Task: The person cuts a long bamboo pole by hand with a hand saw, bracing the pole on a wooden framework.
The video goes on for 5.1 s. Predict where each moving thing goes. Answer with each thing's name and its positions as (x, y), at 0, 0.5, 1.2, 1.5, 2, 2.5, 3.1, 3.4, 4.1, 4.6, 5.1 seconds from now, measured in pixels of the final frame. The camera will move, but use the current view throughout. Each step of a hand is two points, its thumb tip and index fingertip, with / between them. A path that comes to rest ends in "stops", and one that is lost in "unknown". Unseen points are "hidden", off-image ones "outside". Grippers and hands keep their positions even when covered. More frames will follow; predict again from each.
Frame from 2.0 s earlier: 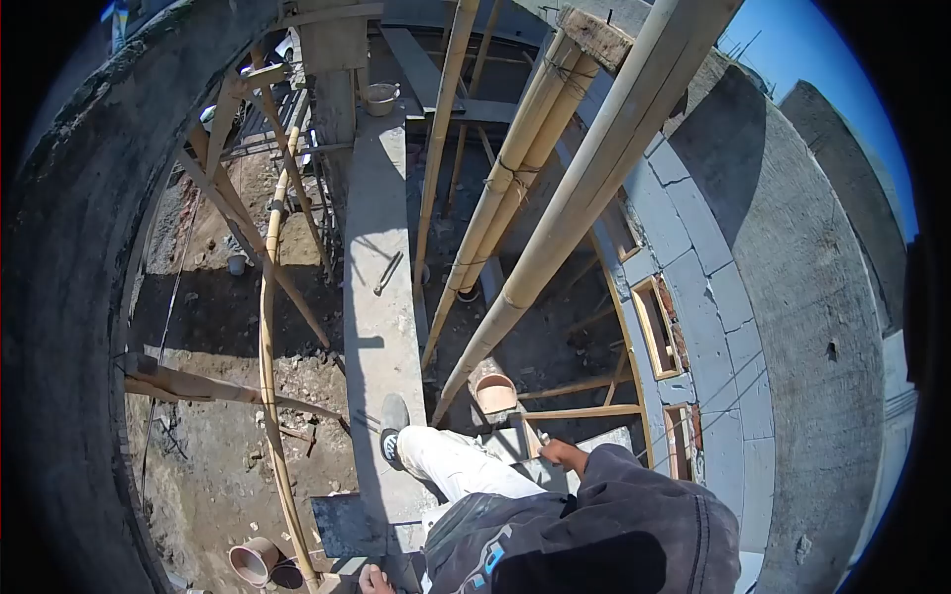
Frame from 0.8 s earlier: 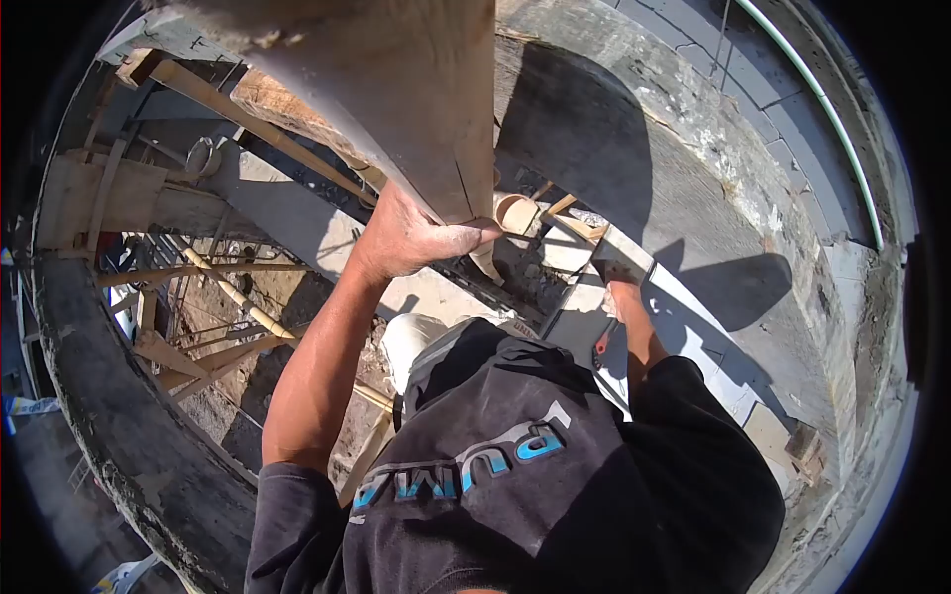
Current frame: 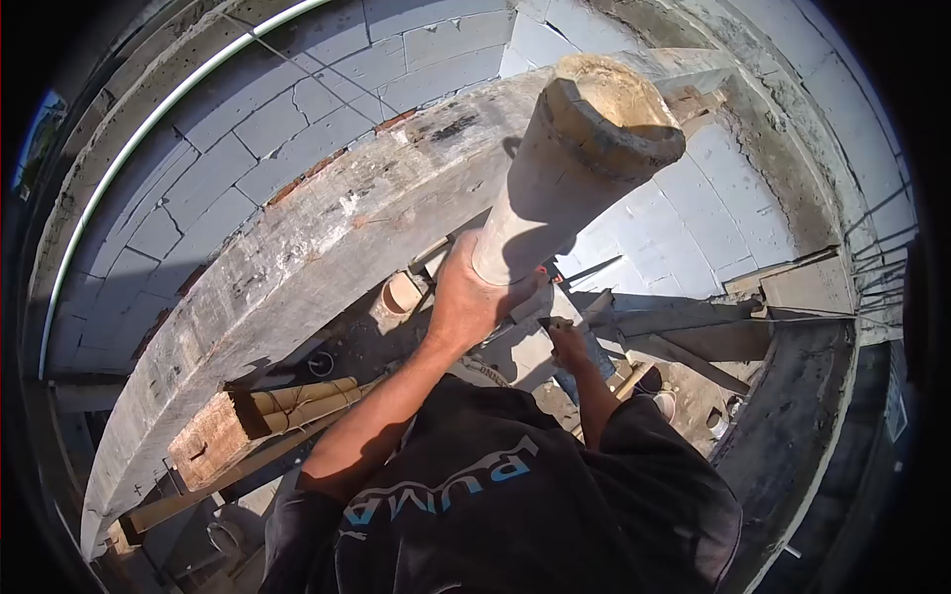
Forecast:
long bamboo pole: (528, 223) (520, 171) (476, 190) (501, 204) (499, 206) (463, 207) (354, 205) (310, 254) (224, 339) (229, 386) (261, 420)
hand saw with wooden handle: (550, 327) (570, 345) (594, 319) (595, 316) (603, 307) (597, 315) (609, 278) (628, 252) (640, 234) (651, 203) (647, 191)
left hand: (542, 281)/(502, 240) (610, 217)/(587, 195) (604, 206)/(579, 178) (611, 203)/(582, 177) (614, 198)/(588, 173) (602, 196)/(577, 178) (581, 204)/(557, 171) (595, 208)/(572, 167) (587, 215)/(565, 191) (580, 228)/(556, 205) (573, 240)/(550, 220)
right hand: (550, 328)/(552, 334) (572, 345)/(570, 353) (595, 325)/(595, 333) (599, 320)/(600, 327) (603, 314)/(601, 318) (599, 329)/(598, 331) (622, 299)/(623, 299) (672, 278)/(661, 277) (728, 231)/(720, 249) (724, 183)/(715, 190) (693, 154)/(681, 160)

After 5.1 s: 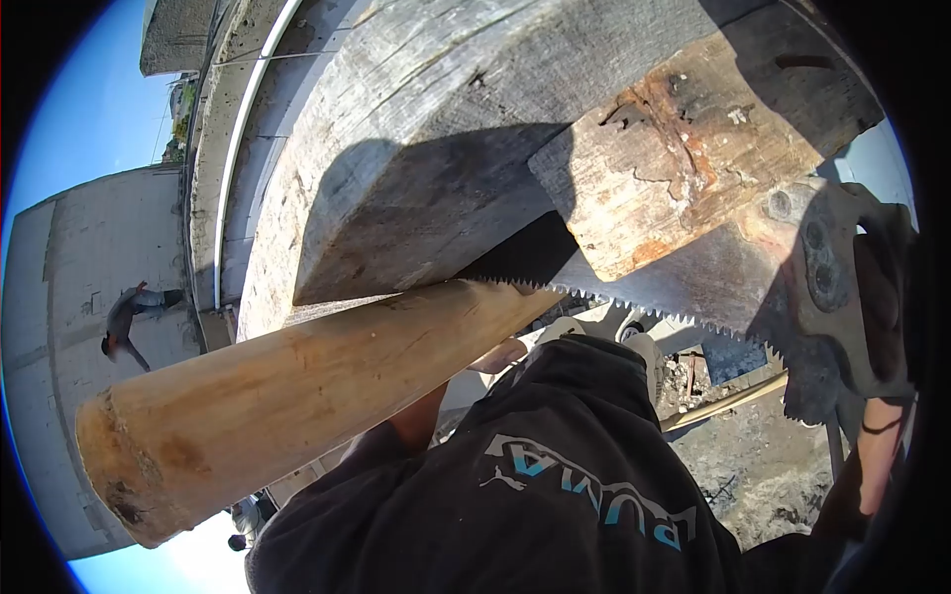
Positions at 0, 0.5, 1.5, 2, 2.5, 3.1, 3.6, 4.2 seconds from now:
long bamboo pole: (371, 356) (370, 364) (372, 327) (425, 265) (523, 255) (750, 479) (764, 460) (753, 444)
hand saw with wooden handle: (728, 275) (724, 284) (683, 268) (693, 272) (759, 332) (712, 499) (690, 517) (703, 516)
left hand: (549, 336)/(532, 293) (552, 339)/(536, 298) (548, 327)/(531, 286) (536, 310)/(520, 270) (600, 339)/(582, 283) (716, 495)/(746, 444) (734, 488)/(763, 406) (696, 460)/(745, 411)
right hand: (874, 203)/(834, 222) (833, 146)/(779, 159) (837, 171)/(815, 209) (854, 233)/(801, 232) (819, 439)/(810, 406) (694, 558)/(694, 554) (673, 574)/(674, 568) (683, 579)/(691, 570)

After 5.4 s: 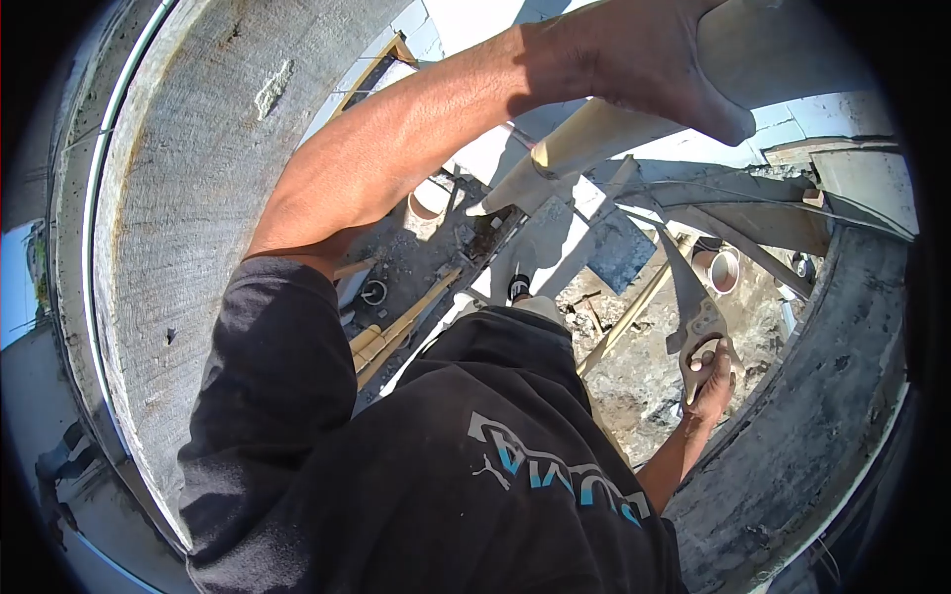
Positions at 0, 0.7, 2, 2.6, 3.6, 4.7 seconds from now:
long bamboo pole: (632, 119) (711, 206) (718, 263) (708, 185) (447, 108) (422, 136)
hand saw with wooden handle: (691, 304) (726, 351) (743, 420) (714, 363) (826, 434) (804, 376)
left hand: (719, 122)/(719, 69) (673, 230)/(685, 174) (690, 278)/(695, 232) (682, 236)/(676, 182) (485, 152)/(450, 90) (469, 162)/(421, 113)
right hand: (726, 346)/(716, 345) (723, 395)/(719, 395) (632, 482)/(629, 482) (637, 470)/(652, 460) (711, 543)/(709, 522) (704, 510)/(717, 491)

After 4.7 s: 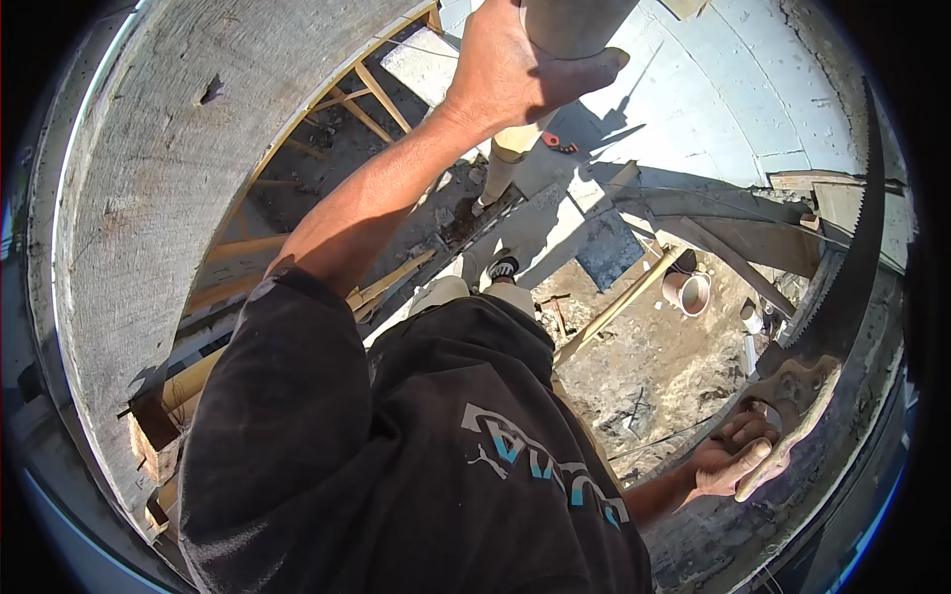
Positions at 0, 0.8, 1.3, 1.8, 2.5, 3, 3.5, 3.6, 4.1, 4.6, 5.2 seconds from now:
long bamboo pole: (569, 30) (508, 28) (493, 13) outside outside outside outside outside outside outside (792, 113)
hand saw with wooden handle: (840, 312) (827, 280) (822, 271) (826, 311) (751, 341) (703, 319) (722, 266) (716, 261) (747, 282) (730, 131) (816, 459)
left hand: (605, 65)/(575, 11) (566, 58)/(514, 8) (562, 60)/(492, 10) (563, 70)/(517, 4) (553, 49)/outside (562, 40)/outside (560, 40)/outside (561, 45)/outside (557, 43)/outside (558, 44)/outside (791, 186)/(778, 92)
right hand: (767, 443)/(766, 433) (771, 419)/(766, 409) (741, 443)/(744, 409) (706, 498)/(724, 462) (636, 557)/(663, 554) (634, 530)/(640, 545) (642, 511)/(648, 548) (640, 519)/(640, 560) (677, 517)/(669, 549) (692, 473)/(711, 500) (665, 573)/(690, 582)

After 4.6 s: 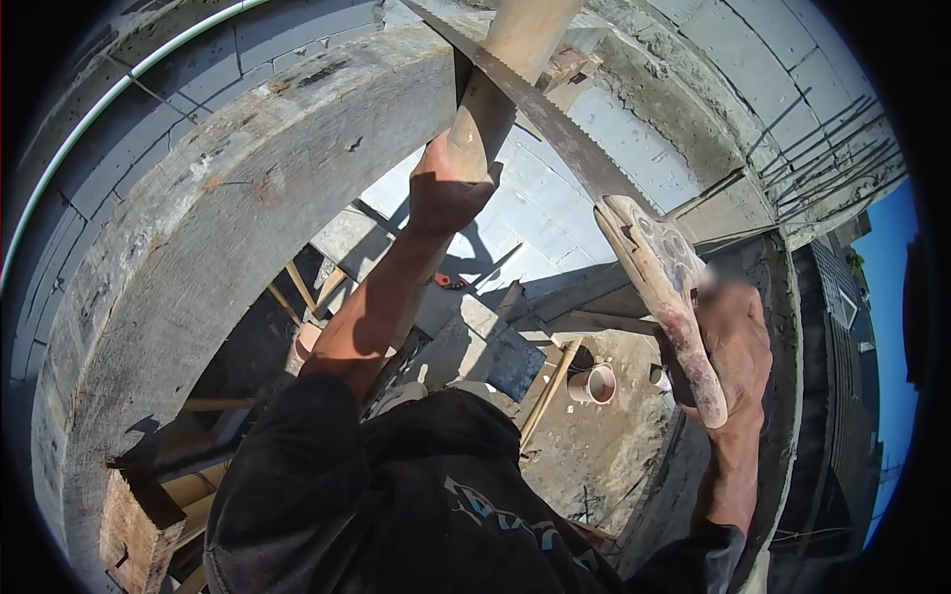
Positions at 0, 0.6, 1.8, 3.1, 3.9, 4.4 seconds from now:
long bamboo pole: (478, 126) (630, 168) (644, 148) (610, 179) (623, 182) (611, 189)
hand saw with wooden handle: (602, 175) (739, 311) (731, 249) (669, 235) (655, 246) (653, 239)
left hand: (492, 171)/(459, 128) (641, 208)/(620, 161) (635, 127)/(630, 140) (604, 191)/(613, 188) (605, 184)/(611, 182) (617, 180)/(621, 185)
right hand: (670, 340)/(688, 330) (716, 449)/(739, 445) (750, 373)/(769, 364) (701, 340)/(712, 326) (676, 350)/(688, 339) (673, 345)/(682, 326)

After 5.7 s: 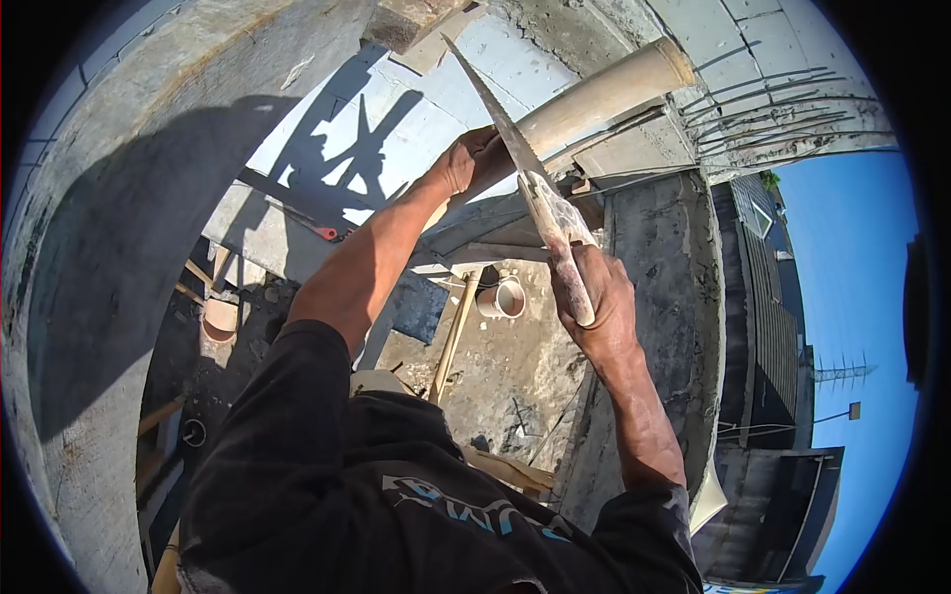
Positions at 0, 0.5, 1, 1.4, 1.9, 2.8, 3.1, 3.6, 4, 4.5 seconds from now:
hand saw with wooden handle: (532, 171) (530, 173) (549, 209) (554, 211) (562, 224) (525, 165) (565, 246) (560, 240) (563, 248) (556, 223)
left hand: (504, 153)/(508, 143) (515, 162)/(507, 151) (526, 164)/(516, 148) (495, 154)/(507, 138) (521, 143)/(509, 136) (513, 160)/(511, 141) (527, 171)/(508, 143) (526, 161)/(507, 141) stops
right hand: (556, 270)/(565, 253) (556, 285)/(565, 265) (569, 332)/(577, 316) (572, 333)/(579, 313) (577, 332)/(589, 329) (541, 284)/(557, 253) (578, 367)/(583, 350) (571, 350)/(576, 332) (577, 363)/(585, 356) (574, 341)/(584, 334)

